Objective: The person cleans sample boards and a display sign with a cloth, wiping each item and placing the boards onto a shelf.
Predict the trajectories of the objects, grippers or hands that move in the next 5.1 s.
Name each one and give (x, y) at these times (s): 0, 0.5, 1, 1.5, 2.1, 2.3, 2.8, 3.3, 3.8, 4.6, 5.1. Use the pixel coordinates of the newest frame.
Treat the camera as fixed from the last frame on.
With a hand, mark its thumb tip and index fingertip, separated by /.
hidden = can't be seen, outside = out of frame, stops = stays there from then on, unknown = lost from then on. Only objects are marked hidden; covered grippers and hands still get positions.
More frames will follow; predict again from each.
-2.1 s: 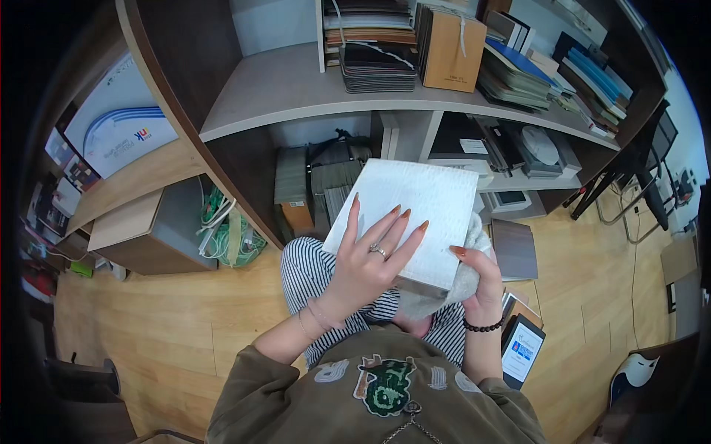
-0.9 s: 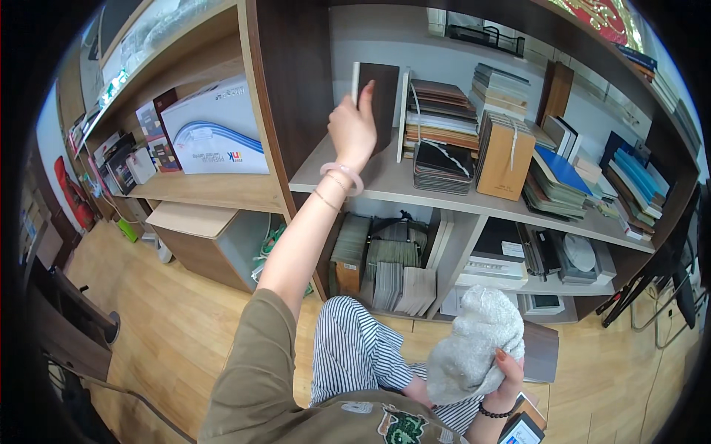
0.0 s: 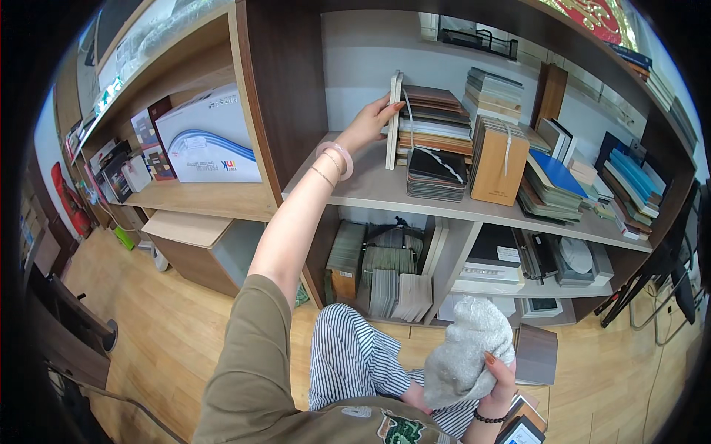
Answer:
white cleaning cloth: (469, 353) (525, 442) outside outside (477, 306) (410, 315) (313, 371) (325, 385) (338, 387) (444, 366) (440, 374)
left hand: (400, 104)/(401, 98) (388, 101)/(373, 92) (383, 118)/(376, 96) (368, 323)/(374, 298) (336, 290)/(397, 276) (388, 307)/(399, 284) (304, 349)/(344, 362) (303, 351)/(358, 369) (310, 362)/(365, 368) (439, 359)/(441, 351) (439, 370)/(442, 352)
right hand: (492, 360)/(492, 329) (635, 371)/(580, 417) unknown

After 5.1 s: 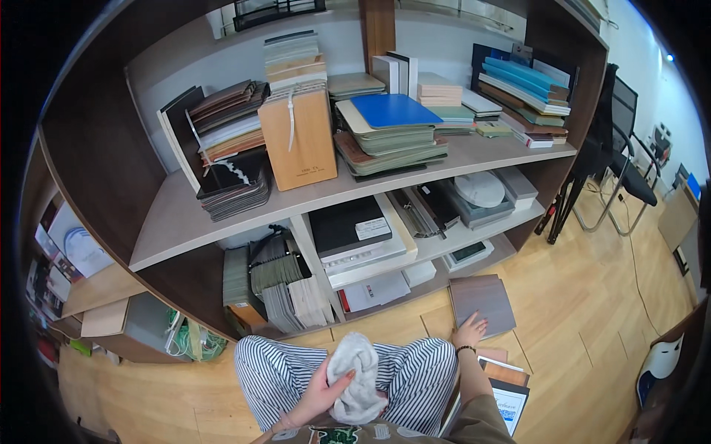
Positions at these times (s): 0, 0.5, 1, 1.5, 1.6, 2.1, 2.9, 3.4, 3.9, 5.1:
white cleaning cloth: (355, 380) (355, 373) (338, 384) hidden hidden hidden (433, 373) (351, 364) (446, 268) (240, 350)
brown wood-grain sample board: (482, 304) (481, 305) (473, 319) (234, 394) (237, 392) (228, 396) (238, 394) (230, 402) (217, 432) (240, 411)
left hand: (351, 376)/(349, 356) (348, 370)/(329, 340) (335, 385)/(343, 362) (276, 363)/(294, 347) (288, 362)/(302, 352) (263, 386)/(278, 368) (233, 377)/(259, 360) (223, 385)/(255, 362) (218, 394)/(262, 367) (260, 441)/(280, 383)
right hand: (455, 327)/(480, 311) (468, 332)/(481, 315) (509, 312)/(509, 314) (315, 405)/(306, 383) (304, 408)/(292, 387) (377, 367)/(350, 360) (459, 374)/(430, 354) (368, 382)/(367, 353) (453, 300)/(457, 276) (283, 416)/(249, 402)

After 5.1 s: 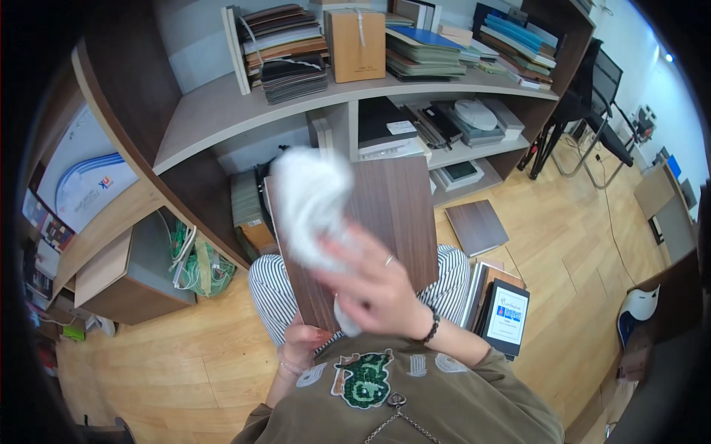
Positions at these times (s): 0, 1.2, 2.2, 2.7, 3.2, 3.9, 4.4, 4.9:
white cleaning cloth: (311, 213) (392, 187) (325, 226) (283, 317) (305, 277) (248, 206) (259, 295) (278, 290)
brown wood-grain sample board: (361, 233) (340, 249) (331, 240) (351, 236) (365, 236) (361, 247) (300, 218) (285, 218)
left hand: (318, 337)/(330, 269) (302, 338)/(311, 276) (314, 334)/(318, 267) (332, 332)/(326, 280) (348, 326)/(353, 279) (329, 339)/(335, 287) (278, 315)/(288, 262) (264, 318)/(265, 265)
right hand: (352, 289)/(321, 270) (404, 235)/(386, 198) (372, 290)/(347, 260) (341, 309)/(307, 310) (332, 298)/(311, 303) (310, 227)/(270, 206) (337, 299)/(297, 292) (348, 295)/(318, 292)

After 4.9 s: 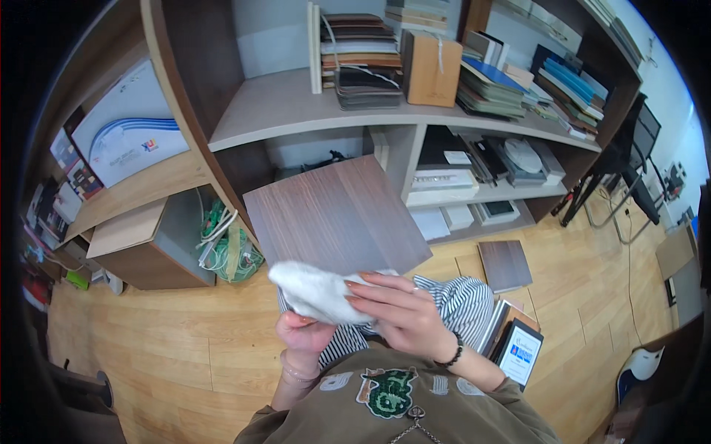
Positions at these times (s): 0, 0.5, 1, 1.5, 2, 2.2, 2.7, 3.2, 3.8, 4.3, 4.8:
white cleaning cloth: (320, 293) (352, 278) (326, 211) (302, 174) (371, 288) (429, 316) (465, 317) (466, 317) (464, 317) (469, 314) (482, 275)
brown wood-grain sample board: (336, 224) (216, 173) (230, 88) (265, 53) (302, 45) (305, 44) (311, 38) (309, 38) (305, 39) (309, 34) (309, 34)
left hand: (296, 317)/(305, 266) (163, 273)/(196, 192) (182, 80)/(228, 75) (288, 57)/(272, 38) (312, 41)/(303, 17) (317, 39)/(302, 6) (319, 35)/(304, 12) (319, 33)/(311, 17) (312, 35)/(297, 23) (321, 272)/(337, 255) (364, 283)/(377, 278)
right hand: (388, 310)/(362, 302) (366, 251)/(374, 199) (298, 177)/(297, 146) (288, 114)/(300, 104) (387, 252)/(385, 235) (439, 286)/(433, 277) (458, 287)/(444, 281) (462, 287)/(446, 281) (457, 288)/(443, 281) (463, 288)/(452, 281) (478, 278)/(476, 277)

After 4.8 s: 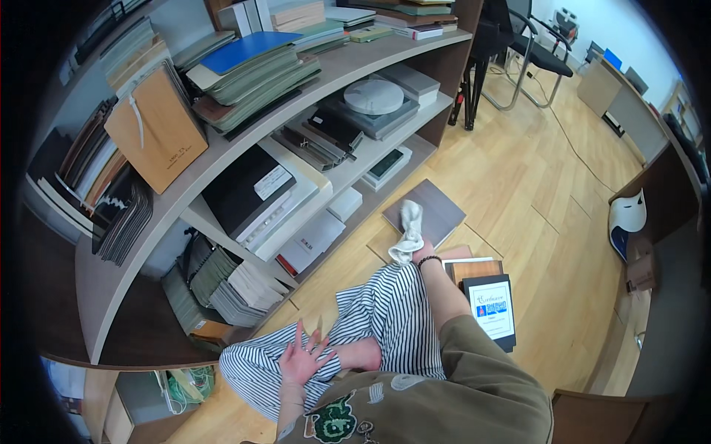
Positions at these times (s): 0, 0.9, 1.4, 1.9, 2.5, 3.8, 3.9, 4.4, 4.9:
white cleaning cloth: (408, 233) (424, 300) (364, 382) (407, 273) (354, 407) (529, 361) (538, 337) (415, 273) (431, 268)
brown wood-grain sample board: (427, 214) (404, 217) (216, 372) (328, 333) (427, 358) (432, 325) (447, 308) (409, 294) (360, 313)
left hand: (289, 343)/(300, 325) (295, 359)/(314, 322) (249, 419)/(234, 384) (335, 399)/(343, 348) (380, 429)/(406, 379) (397, 388)/(415, 344) (403, 368)/(425, 324) (392, 366)/(401, 309) (328, 376)/(351, 331)
right hand: (406, 239)/(404, 237) (449, 274)/(439, 262) (357, 341)/(346, 307) (420, 325)/(428, 289) (413, 420)/(373, 427) (561, 320)/(571, 302) (570, 302)/(576, 271) (437, 273)/(480, 245) (438, 276)/(498, 243)

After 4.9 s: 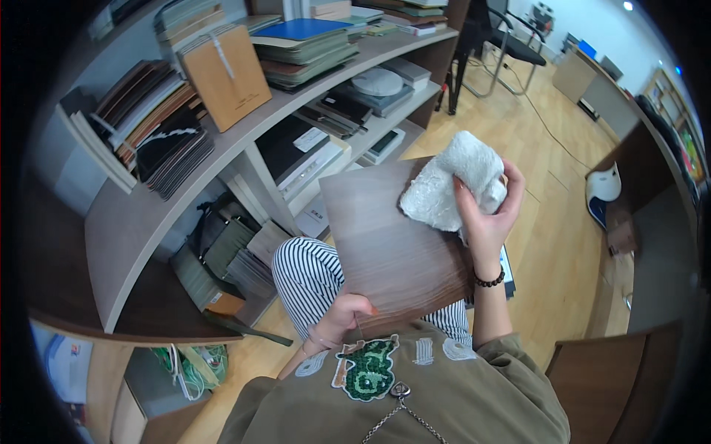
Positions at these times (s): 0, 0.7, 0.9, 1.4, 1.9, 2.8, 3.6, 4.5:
white cleaning cloth: (455, 183) (444, 197) (412, 251) (435, 228) (470, 206) (445, 213) (465, 216) (472, 217)
brown wood-grain sample board: (394, 242) (409, 245) (391, 215) (399, 233) (414, 233) (410, 249) (363, 223) (354, 199)
left hand: (366, 312)/(381, 270) (385, 309)/(400, 262) (380, 303)/(392, 256) (383, 309)/(393, 255) (392, 313)/(404, 262) (395, 327)/(399, 262) (349, 319)/(364, 256) (393, 306)/(398, 274)
right hand: (462, 188)/(498, 161) (446, 221)/(452, 181) (428, 266)/(412, 233) (435, 253)/(436, 201) (478, 228)/(491, 185) (426, 245)/(437, 206) (469, 228)/(483, 193) (473, 228)/(467, 206)

